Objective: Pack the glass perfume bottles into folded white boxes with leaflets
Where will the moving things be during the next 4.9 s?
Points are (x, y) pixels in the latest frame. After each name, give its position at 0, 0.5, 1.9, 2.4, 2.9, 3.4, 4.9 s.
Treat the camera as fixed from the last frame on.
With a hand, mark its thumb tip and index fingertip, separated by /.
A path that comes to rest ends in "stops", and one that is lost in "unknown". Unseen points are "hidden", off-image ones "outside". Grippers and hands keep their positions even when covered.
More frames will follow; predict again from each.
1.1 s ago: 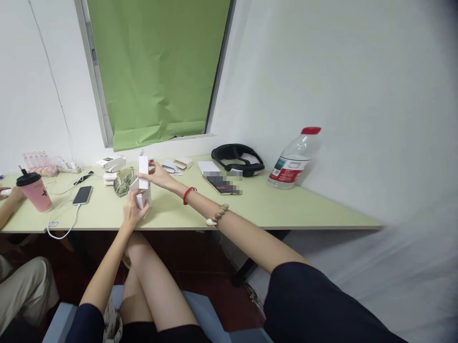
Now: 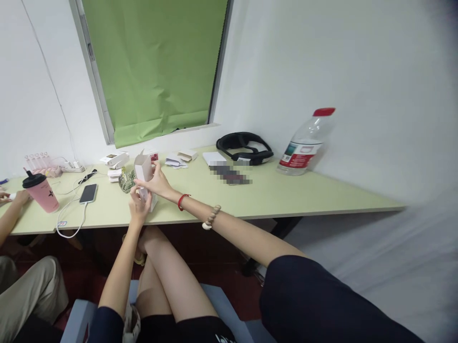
white perfume box with gold picture: (143, 173) (152, 174) (152, 188) (152, 188) (152, 188) (152, 180) (151, 192)
left hand: (149, 193)/(138, 188) (152, 194)/(143, 182) (142, 189)/(143, 181) (141, 191)/(143, 185) (146, 189)/(137, 180) (149, 190)/(134, 177) (144, 191)/(141, 185)
right hand: (135, 181)/(149, 163) (145, 182)/(159, 159) (158, 187)/(156, 180) (160, 187)/(156, 182) (155, 189)/(162, 175) (153, 191)/(163, 172) (156, 189)/(155, 181)

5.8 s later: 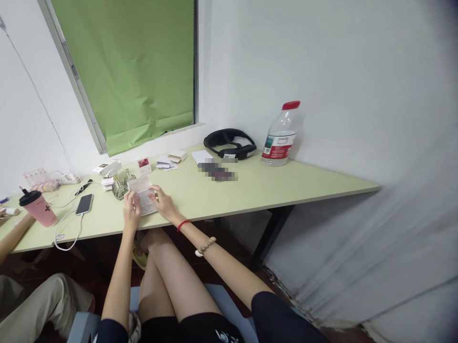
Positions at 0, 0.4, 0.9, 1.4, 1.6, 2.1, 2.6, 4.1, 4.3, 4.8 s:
white perfume box with gold picture: (143, 196) (142, 194) (142, 191) (137, 196) (139, 198) (136, 190) (142, 193) (148, 188) (147, 186) (151, 189)
left hand: (136, 198)/(137, 192) (139, 197)/(126, 185) (142, 197)/(137, 194) (128, 193)/(137, 194) (131, 193)/(141, 197) (136, 196)/(132, 191) (142, 200)/(141, 193) (136, 195)/(132, 190) (135, 195)/(133, 191) (132, 203)/(131, 198)
right hand: (148, 194)/(147, 189) (144, 197)/(152, 178) (143, 200)/(150, 182) (140, 210)/(140, 185) (141, 213)/(140, 186) (142, 207)/(141, 186) (146, 196)/(144, 185) (149, 195)/(155, 184) (149, 198)/(153, 189) (154, 202)/(156, 192)

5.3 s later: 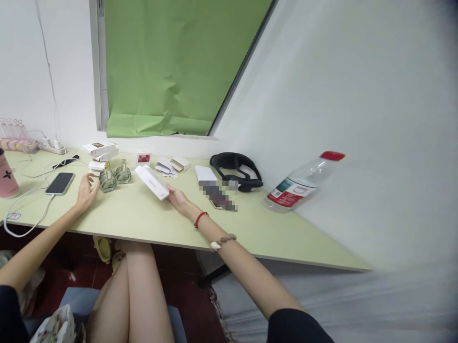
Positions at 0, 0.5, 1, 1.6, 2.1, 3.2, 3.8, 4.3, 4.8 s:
white perfume box with gold picture: (152, 182) (165, 172) (150, 171) (151, 170) (151, 171) (155, 170) (150, 166) hidden hidden
glass perfume bottle with gold cap: hidden hidden (109, 172) (109, 172) (109, 172) (112, 172) (113, 184) (137, 189) (158, 137)
glass perfume bottle with clear cap: (108, 182) (108, 182) (120, 190) (127, 183) (126, 177) stops
left hand: (98, 181)/(94, 174) (110, 185)/(107, 181) (122, 190)/(119, 187) (130, 186)/(128, 178) (126, 181)/(126, 167) (112, 170)/(109, 172) (114, 179)/(104, 186) (137, 178)/(124, 188) (150, 126)/(143, 143)
right hand: (162, 184)/(153, 186) (164, 176)/(151, 179) (151, 180)/(148, 178) (150, 179)/(146, 175) (150, 181)/(147, 176) (166, 165)/(159, 172) (152, 173)/(156, 171) unknown

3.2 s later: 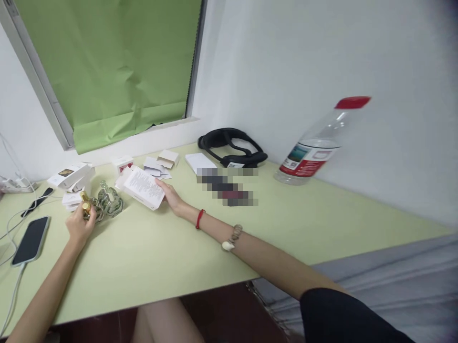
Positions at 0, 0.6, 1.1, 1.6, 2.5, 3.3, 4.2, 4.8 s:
white perfume box with gold picture: (142, 188) (135, 185) hidden hidden (140, 202) (140, 204) (146, 196) (148, 190)
glass perfume bottle with gold cap: (92, 210) (97, 228) (127, 233) (129, 159) (131, 174) (134, 177) (141, 184) (145, 179)
left hand: (91, 207)/(89, 209) (97, 219)/(86, 232) (123, 215)/(111, 234) (115, 147)/(115, 170) (130, 162)/(127, 177) (134, 166)/(130, 181) (144, 181)/(144, 168) (140, 189)/(135, 179)
right hand: (153, 179)/(149, 188) (140, 193)/(144, 188) unknown

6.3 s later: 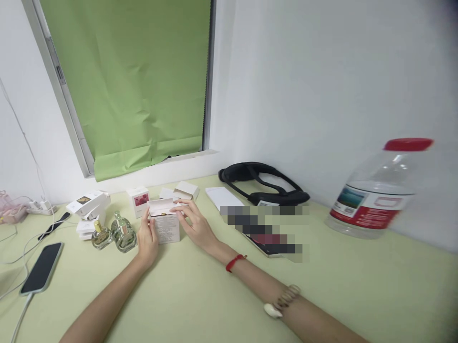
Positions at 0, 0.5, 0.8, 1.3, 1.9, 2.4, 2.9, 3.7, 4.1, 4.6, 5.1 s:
white perfume box with gold picture: (165, 224) (166, 223) (168, 224) (168, 224) (167, 227) (169, 224) (164, 226) (149, 209) (148, 209) (145, 208) (146, 203)
left hand: (151, 219)/(146, 207) (152, 225)/(157, 213) (154, 225)/(162, 215) (160, 227)/(164, 215) (163, 231)/(163, 217) (165, 229)/(163, 211) (156, 227)/(151, 211) (197, 267)/(201, 258) (198, 268)/(202, 259) (196, 266)/(196, 256) (191, 261)/(180, 264)
right hand: (178, 212)/(170, 213) (176, 218)/(167, 214) (179, 211)/(178, 200) (176, 209)/(174, 209) (175, 219)/(166, 218) (173, 226)/(167, 210) (164, 246)/(166, 221) (145, 226)/(160, 209) (151, 221)/(158, 212) (149, 221)/(156, 212) (175, 206)/(175, 205)

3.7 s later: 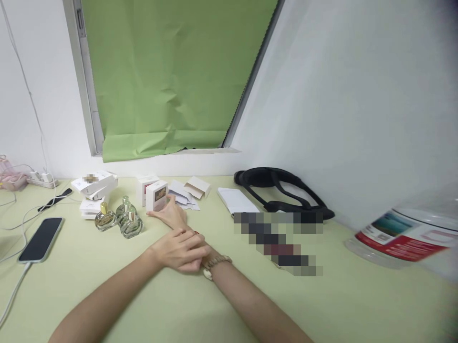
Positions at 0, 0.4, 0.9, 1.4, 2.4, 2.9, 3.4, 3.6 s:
stack of white leaflets: (237, 201) (237, 201) (237, 201) (237, 201) (239, 189) (242, 187) (237, 189) (235, 189)
left hand: (200, 260)/(205, 252) (201, 261)/(205, 253) (199, 259)/(200, 249) (193, 253)/(180, 254) (185, 235)/(177, 245) stops
right hand: (148, 212)/(166, 197) (154, 207)/(163, 200) (153, 208)/(161, 199) (183, 197)/(183, 195) (222, 201)/(240, 192) (224, 200)/(243, 191) unknown

